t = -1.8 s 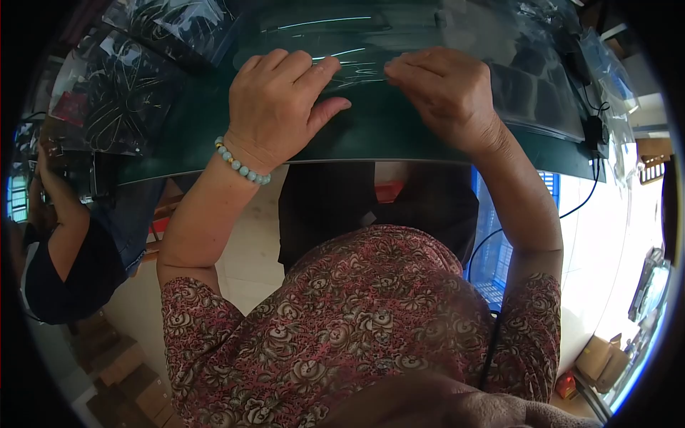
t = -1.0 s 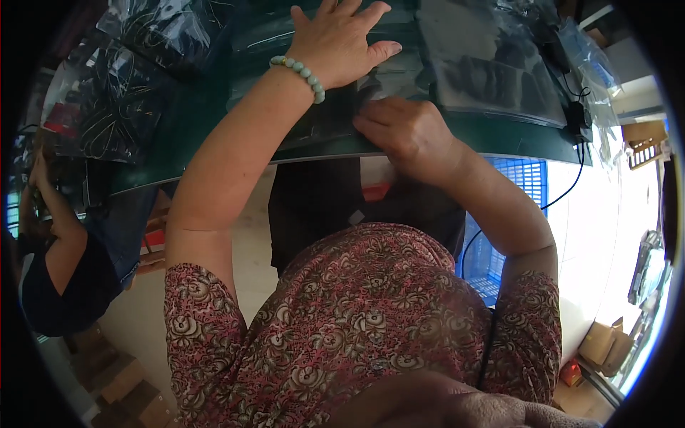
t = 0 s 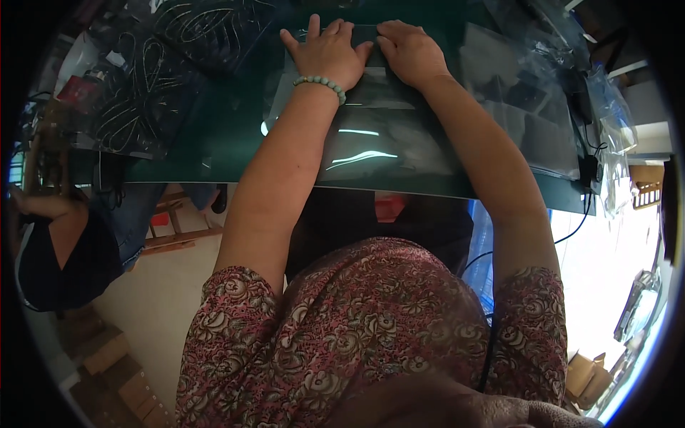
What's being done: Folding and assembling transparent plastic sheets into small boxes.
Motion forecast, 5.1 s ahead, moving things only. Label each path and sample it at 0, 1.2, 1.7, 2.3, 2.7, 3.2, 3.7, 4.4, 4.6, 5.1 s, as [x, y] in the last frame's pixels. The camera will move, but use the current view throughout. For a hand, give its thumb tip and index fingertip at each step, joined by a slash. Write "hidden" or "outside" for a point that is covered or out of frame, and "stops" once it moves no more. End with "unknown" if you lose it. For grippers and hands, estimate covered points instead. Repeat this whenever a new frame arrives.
transparent plastic box blank: [359, 102] [344, 86] [357, 113] [358, 166] [358, 160] [414, 192] [388, 200] [376, 200] [372, 201] [357, 201]
left hand: [366, 43]/[347, 29] [360, 184]/[366, 179] [227, 150]/[244, 141] [229, 142]/[242, 128] [295, 104]/[255, 64] [383, 220]/[395, 216] [350, 183]/[362, 181] [347, 202]/[370, 162] [326, 232]/[347, 187] [327, 220]/[328, 192]
right hand: [381, 32]/[379, 24] [382, 19]/outside [452, 89]/[443, 85] [434, 164]/[441, 132] [438, 186]/[438, 180] [438, 222]/[448, 223] [412, 175]/[428, 172] [431, 194]/[428, 194] [416, 200]/[417, 204] [418, 212]/[415, 215]

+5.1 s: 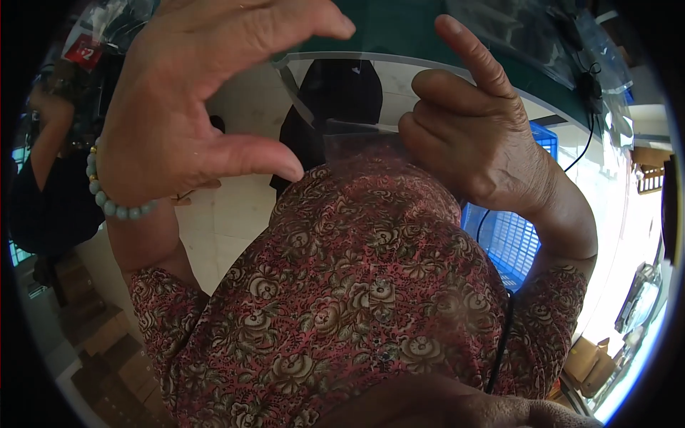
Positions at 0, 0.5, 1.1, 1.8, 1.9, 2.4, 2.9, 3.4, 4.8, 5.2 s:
transparent plastic box blank: [359, 112] [374, 96] [393, 100] [398, 110] [398, 111] [382, 123] [373, 104] [381, 85] [384, 81] [376, 82]
left hand: [314, 97]/[318, 55] [307, 45]/[307, 38] [325, 71]/[352, 51] [344, 105]/[340, 100] [347, 106]/[340, 102] [352, 134]/[386, 96] [314, 72]/[345, 38] [311, 76]/[355, 37] [333, 94]/[370, 58] [339, 96]/[354, 78]
right hand: [435, 136]/[431, 133] [495, 83]/[472, 67] [460, 104]/[467, 86] [454, 126]/[459, 126] [456, 127]/[461, 129] [423, 141]/[419, 128] [441, 104]/[425, 59] [427, 83]/[417, 53] [406, 114]/[409, 68] [403, 116]/[405, 98]

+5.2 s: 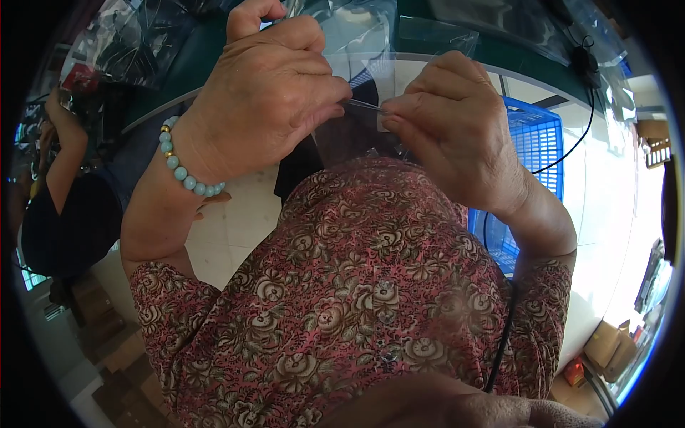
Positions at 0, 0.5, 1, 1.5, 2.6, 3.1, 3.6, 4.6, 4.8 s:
transparent plastic box blank: [366, 91] [383, 95] [336, 63] [359, 87] [364, 109] [380, 123] [377, 129] [403, 93] [382, 87]
left hand: [330, 109]/[343, 90] [333, 132]/[355, 76] [149, 159]/[183, 101] [270, 49]/[284, 10] [325, 127]/[311, 118] [331, 166]/[319, 152] [361, 181]/[338, 172] [360, 112]/[383, 130] [250, 103]/[244, 88]
right hand: [397, 122]/[397, 104] [400, 133]/[393, 109] [438, 71]/[435, 55] [415, 63]/[422, 17] [403, 135]/[408, 123] [411, 111]/[396, 74] [397, 93]/[361, 56] [440, 3]/[428, 19] [459, 17]/[444, 32]

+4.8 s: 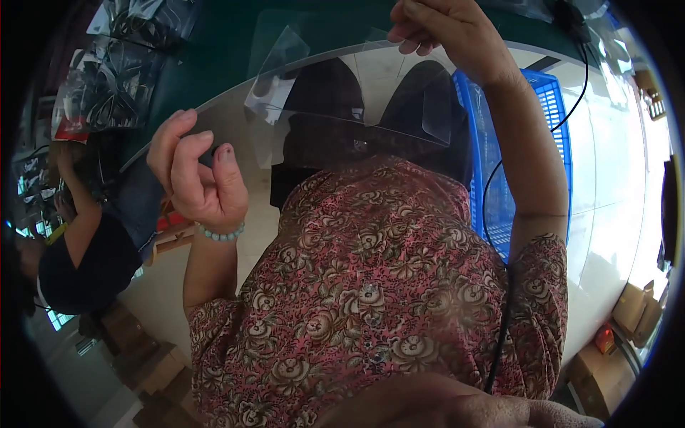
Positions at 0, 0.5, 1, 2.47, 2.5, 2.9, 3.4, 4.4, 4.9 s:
transparent plastic box blank: [348, 91] [377, 91] [371, 97] [377, 105] [378, 106] [374, 96] [366, 106] [361, 115] [371, 138]
left hand: [223, 142]/[213, 132] [261, 162]/[270, 148] [415, 133]/[431, 69] [391, 117]/[407, 96] [390, 115]/[405, 91] [401, 104]/[418, 66] [374, 89]/[381, 73] [381, 103]/[385, 87] [391, 118]/[396, 109]
right hand: [409, 2]/[398, 21] outside/[433, 5] [430, 25]/[448, 14] [452, 33]/[450, 33] [452, 35]/[449, 33] [437, 47]/[442, 25] [451, 90]/[443, 17] [433, 91]/[438, 85] [479, 93]/[464, 87]

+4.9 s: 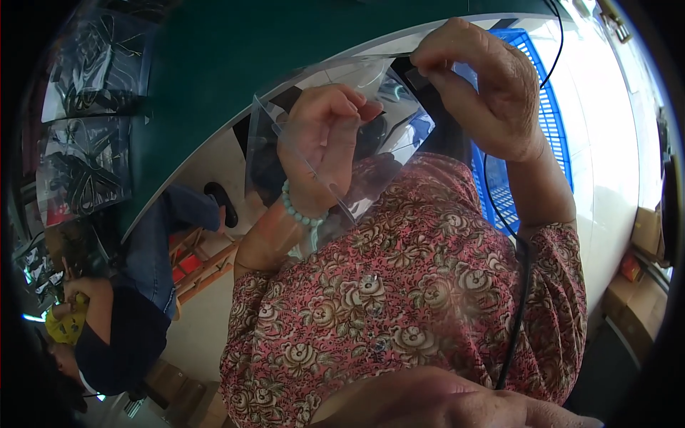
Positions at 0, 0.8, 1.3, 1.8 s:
transparent plastic box blank: [337, 144] [325, 142] [318, 142] [328, 140]
left hand: [353, 116]/[355, 106] [343, 102]/[343, 89] [334, 113]/[309, 87] [352, 110]/[347, 93]
right hand: [434, 66]/[416, 65] [377, 102]/[362, 85] [376, 113]/[360, 97] [366, 119]/[354, 80]

